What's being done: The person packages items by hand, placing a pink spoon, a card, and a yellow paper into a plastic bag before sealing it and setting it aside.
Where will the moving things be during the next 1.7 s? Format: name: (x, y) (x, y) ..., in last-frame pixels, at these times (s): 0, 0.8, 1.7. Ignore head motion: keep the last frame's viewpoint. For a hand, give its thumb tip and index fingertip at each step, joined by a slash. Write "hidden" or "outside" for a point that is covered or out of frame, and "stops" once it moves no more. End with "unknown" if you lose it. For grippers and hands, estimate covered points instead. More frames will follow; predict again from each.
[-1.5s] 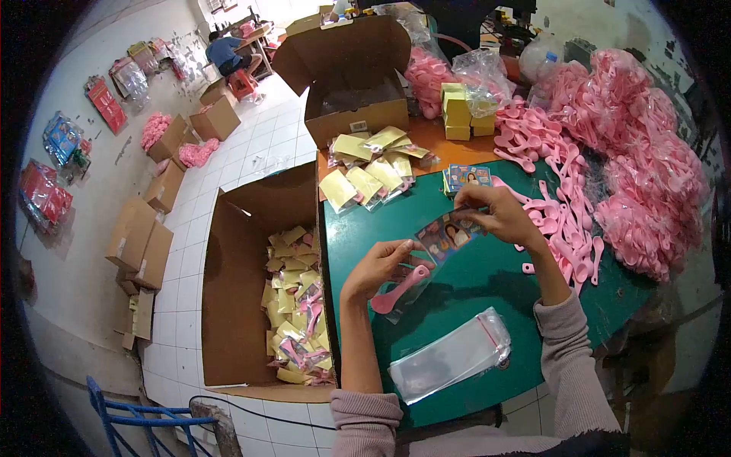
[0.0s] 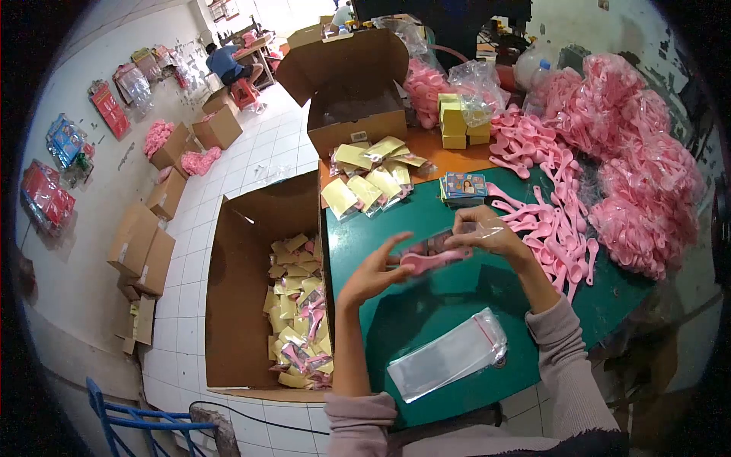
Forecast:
clear plastic bag: (443, 249) (434, 250) (431, 258)
left hand: (411, 266)/(406, 235) (414, 289)/(406, 270) (424, 295)/(419, 279)
right hand: (450, 242)/(457, 238) (439, 298)/(438, 287) (437, 309)/(440, 297)

